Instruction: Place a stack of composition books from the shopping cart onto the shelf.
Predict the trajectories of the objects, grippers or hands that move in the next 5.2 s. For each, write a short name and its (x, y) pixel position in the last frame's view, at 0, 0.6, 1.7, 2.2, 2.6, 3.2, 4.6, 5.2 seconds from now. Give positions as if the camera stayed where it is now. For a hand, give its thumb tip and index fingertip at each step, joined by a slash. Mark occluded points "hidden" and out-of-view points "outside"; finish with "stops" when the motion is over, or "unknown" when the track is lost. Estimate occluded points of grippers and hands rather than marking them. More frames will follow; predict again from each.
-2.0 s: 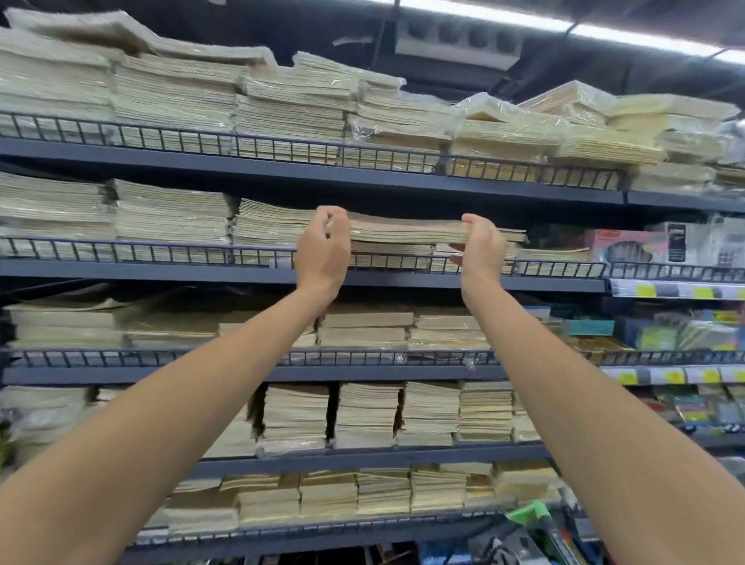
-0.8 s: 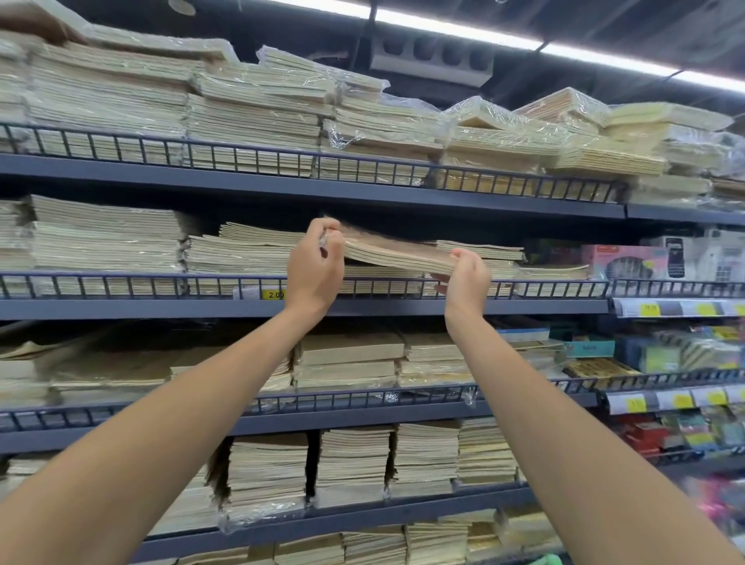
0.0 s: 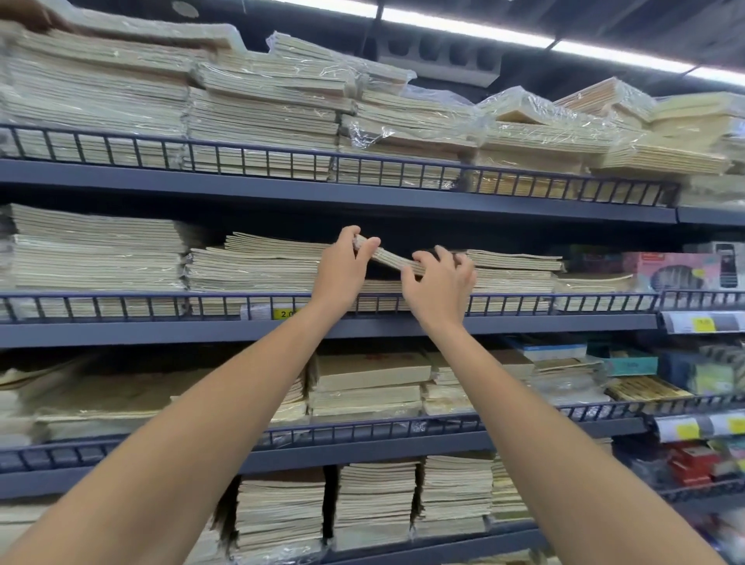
wrapped stack of brown composition books: (396, 260) (370, 240) (366, 246) (365, 252) (364, 274) (389, 277) stops
pile of cream-edged notebooks: (277, 249) (263, 247) (247, 246) (237, 243) (214, 245) (223, 252) (245, 254) (243, 254)
left hand: (374, 236)/(359, 225) (331, 255)/(311, 239) (338, 253)/(334, 241) (326, 247)/(322, 241) (316, 239)/(310, 231) (210, 232)/(176, 211) (228, 238)/(207, 227) (218, 240)/(198, 227)
right hand: (407, 261)/(413, 251) (379, 241)/(381, 238) (376, 248)/(381, 244) (376, 255)/(381, 250) (354, 267)/(360, 264) (299, 230)/(327, 227) (321, 239)/(328, 241) (309, 247)/(325, 237)

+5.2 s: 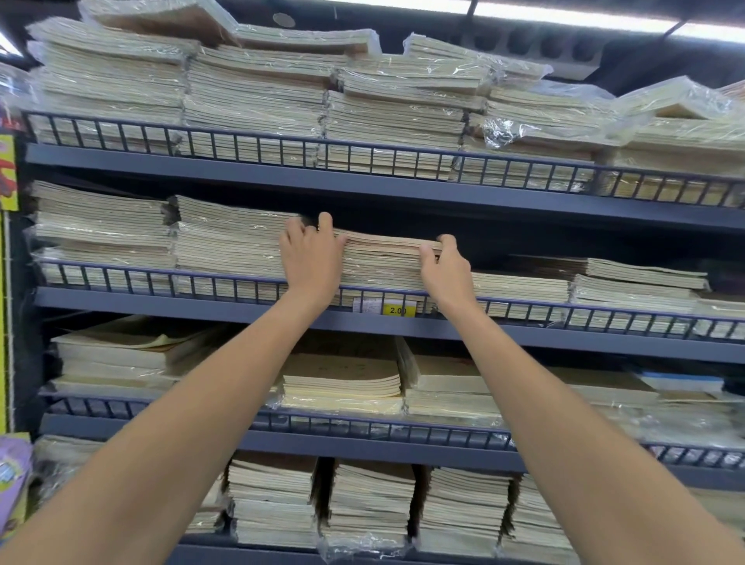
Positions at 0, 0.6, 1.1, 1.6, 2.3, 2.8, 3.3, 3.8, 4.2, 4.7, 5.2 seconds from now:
left hand: (342, 234)/(324, 220) (343, 235)/(328, 222) (332, 233)/(311, 212) (330, 230)/(314, 219) (324, 222)/(318, 222) (321, 221)/(319, 223) (321, 250)/(312, 231) (401, 408)/(398, 394) outside outside outside
right hand: (427, 245)/(439, 236) (432, 245)/(441, 246) (433, 243)/(445, 236) (430, 243)/(431, 258) (437, 232)/(436, 245) (442, 237)/(438, 246) (441, 247)/(435, 250) (485, 394)/(469, 395) outside outside outside

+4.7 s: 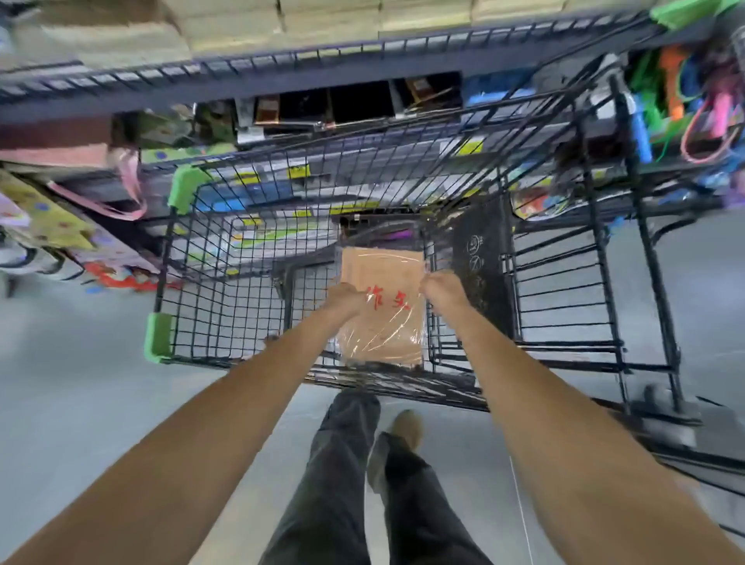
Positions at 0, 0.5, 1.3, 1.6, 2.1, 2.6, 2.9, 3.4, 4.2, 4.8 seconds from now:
wrapped stack of brown composition books: (382, 303) (380, 298) (373, 308) (372, 300) (392, 265) (493, 27) hidden hidden hidden hidden
left hand: (361, 303)/(356, 305) (356, 325)/(343, 324) (343, 318)/(343, 326) (341, 307)/(344, 309) (358, 280)/(357, 268) outside unknown
right hand: (422, 290)/(418, 292) (404, 320)/(414, 325) (401, 322)/(406, 329) (400, 315)/(404, 320) (445, 263)/(442, 254) outside unknown

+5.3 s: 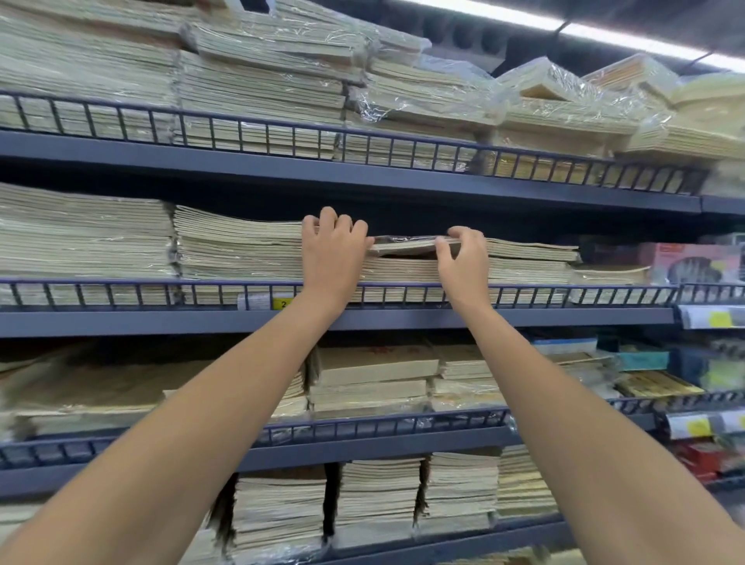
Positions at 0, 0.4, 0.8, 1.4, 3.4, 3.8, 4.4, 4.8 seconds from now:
wrapped stack of brown composition books: (407, 247) (405, 255) (406, 258) (413, 265) stops
left hand: (368, 240)/(352, 244) (371, 251)/(367, 247) (367, 257)/(361, 252) (359, 294)/(366, 254) unknown
right hand: (443, 238)/(450, 228) (444, 249)/(449, 244) (446, 250)/(450, 246) (451, 289)/(454, 270) unknown

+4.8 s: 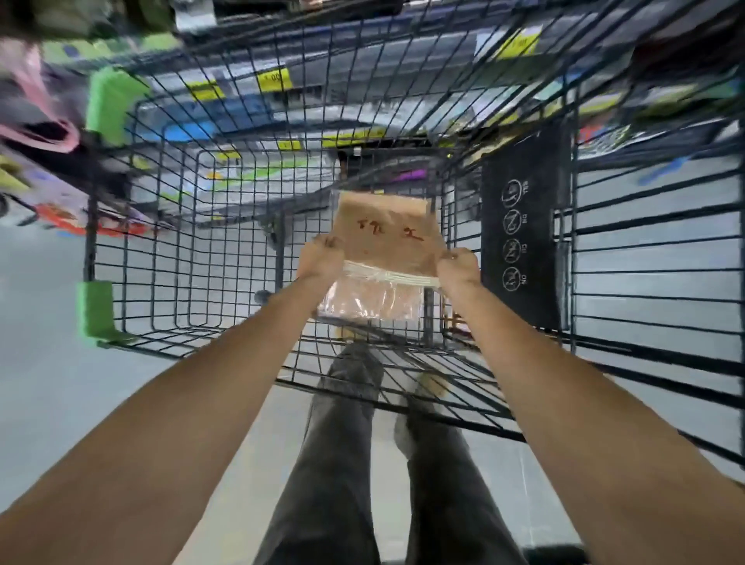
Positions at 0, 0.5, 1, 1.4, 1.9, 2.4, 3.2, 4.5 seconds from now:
wrapped stack of brown composition books: (387, 240) (467, 207) hidden hidden hidden hidden hidden hidden
left hand: (335, 241)/(341, 247) (368, 158)/(360, 202) unknown
right hand: (438, 261)/(437, 259) (511, 183)/(504, 189) unknown

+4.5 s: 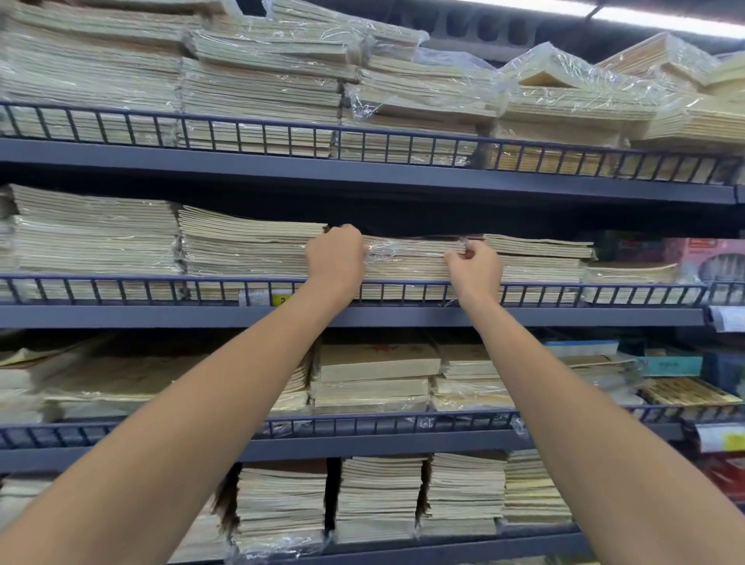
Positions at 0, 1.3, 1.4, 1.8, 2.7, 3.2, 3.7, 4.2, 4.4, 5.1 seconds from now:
wrapped stack of brown composition books: (410, 247) (426, 254) stops
left hand: (356, 244)/(347, 244) (404, 409)/(390, 378) (414, 477)/(401, 443) outside outside outside outside outside outside outside
right hand: (452, 249)/(464, 239) (466, 405)/(462, 390) (477, 471)/(469, 452) outside outside outside outside outside outside outside

